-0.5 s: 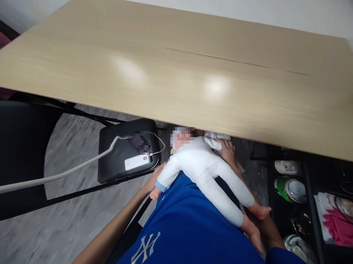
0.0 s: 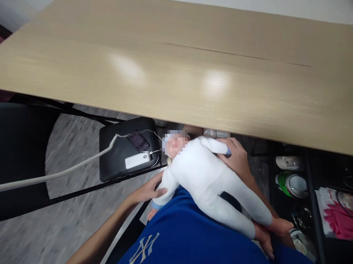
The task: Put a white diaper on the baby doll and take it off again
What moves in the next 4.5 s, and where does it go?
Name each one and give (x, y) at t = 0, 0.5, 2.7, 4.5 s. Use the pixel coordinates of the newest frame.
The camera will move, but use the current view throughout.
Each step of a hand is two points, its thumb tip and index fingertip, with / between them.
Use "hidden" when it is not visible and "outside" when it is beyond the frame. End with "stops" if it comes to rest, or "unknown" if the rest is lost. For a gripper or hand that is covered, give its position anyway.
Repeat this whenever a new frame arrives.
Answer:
baby doll in white outfit: (199, 170) (213, 171) (229, 48) (231, 35)
white diaper: (216, 134) (216, 134) (216, 134) (223, 149)
right hand: (220, 149)/(215, 141) (247, 146)/(252, 130) (249, 59)/(263, 50) (242, 159)/(236, 161)

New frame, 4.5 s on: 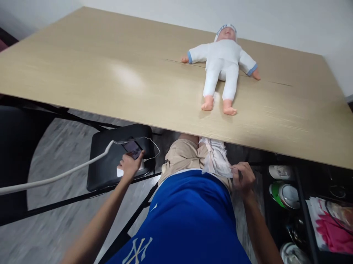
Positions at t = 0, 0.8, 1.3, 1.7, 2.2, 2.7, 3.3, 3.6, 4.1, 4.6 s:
white diaper: (216, 157) (213, 155) (214, 156) (213, 156) (214, 157) (215, 160) (222, 195) (225, 155) (215, 150) (215, 150)
left hand: (145, 148)/(134, 152) (143, 150)/(125, 145) (143, 150)/(124, 147) (142, 149)/(123, 146) (142, 150)/(124, 146) (179, 154)/(175, 154) (226, 196)/(224, 183) (220, 175)/(216, 167) (210, 159)/(203, 155) (210, 162)/(204, 157)
right hand: (234, 167)/(228, 169) (216, 161)/(212, 164) (212, 161)/(209, 163) (212, 160)/(209, 163) (212, 161)/(209, 163) (222, 155)/(226, 156) (227, 191)/(226, 175) (236, 171)/(240, 165) (230, 158)/(234, 149) (205, 131)/(209, 116)

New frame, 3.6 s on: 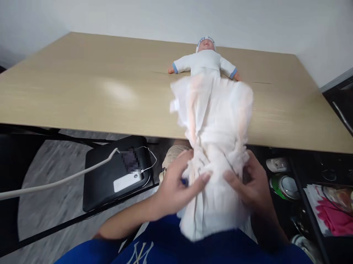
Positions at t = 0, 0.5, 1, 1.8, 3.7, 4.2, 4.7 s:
baby doll in white outfit: (206, 67) (206, 67) (206, 67) (206, 67) (201, 45) (199, 48) (200, 61)
white diaper: (214, 154) (207, 151) (207, 151) (200, 142) hidden (198, 89) (198, 89)
left hand: (209, 173)/(206, 166) (203, 161)/(197, 158) (203, 163)/(199, 160) (198, 108)/(206, 102) (211, 56)/(216, 46) (210, 80)/(215, 78) (181, 95)/(190, 93)
right hand: (222, 168)/(228, 161) (222, 157)/(225, 148) (197, 135)/(198, 120) (196, 136)/(197, 121) unknown

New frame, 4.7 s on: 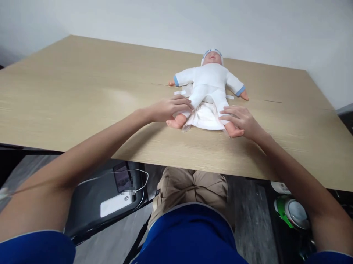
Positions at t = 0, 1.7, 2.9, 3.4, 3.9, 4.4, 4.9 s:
white diaper: (205, 117) (209, 85) (207, 94) (206, 101) (206, 100) (207, 96) (208, 97)
left hand: (185, 115)/(195, 113) (202, 68)/(201, 76) (194, 75)/(192, 75) (226, 92)/(224, 90) (224, 95)/(223, 91) (222, 97)/(222, 88) (223, 95)/(223, 88)
right hand: (230, 121)/(220, 120) (218, 72)/(217, 80) (230, 101)/(231, 99) (227, 103)/(233, 104) (226, 105)/(230, 110) (223, 85)/(231, 94) (222, 85)/(226, 93)

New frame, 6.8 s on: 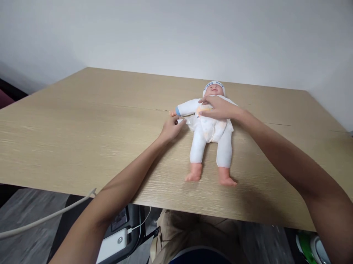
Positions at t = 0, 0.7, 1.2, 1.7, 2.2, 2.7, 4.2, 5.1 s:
left hand: (185, 120)/(184, 124) (186, 113)/(181, 123) (187, 113)/(181, 121) (202, 106)/(195, 115) (212, 108)/(204, 114) (207, 111)/(203, 110) (207, 139)/(201, 141) (208, 139)/(199, 129)
right hand: (201, 114)/(198, 104) (198, 120)/(198, 126) (192, 116)/(195, 122) (212, 106)/(215, 108) (210, 100)/(214, 112) (208, 111)/(213, 110) (215, 145)/(215, 139) (217, 138)/(226, 135)

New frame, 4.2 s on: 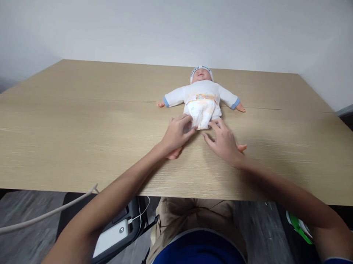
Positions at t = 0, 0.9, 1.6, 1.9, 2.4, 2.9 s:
left hand: (196, 128)/(190, 130) (197, 127)/(187, 118) (196, 115)/(197, 120) (194, 113)/(196, 121) (193, 114)/(194, 121) (194, 110)/(195, 119)
right hand: (205, 134)/(205, 128) (206, 126)/(215, 123) (205, 121)/(208, 128) (206, 118)/(208, 125) (207, 117)/(212, 125) (208, 115)/(210, 122)

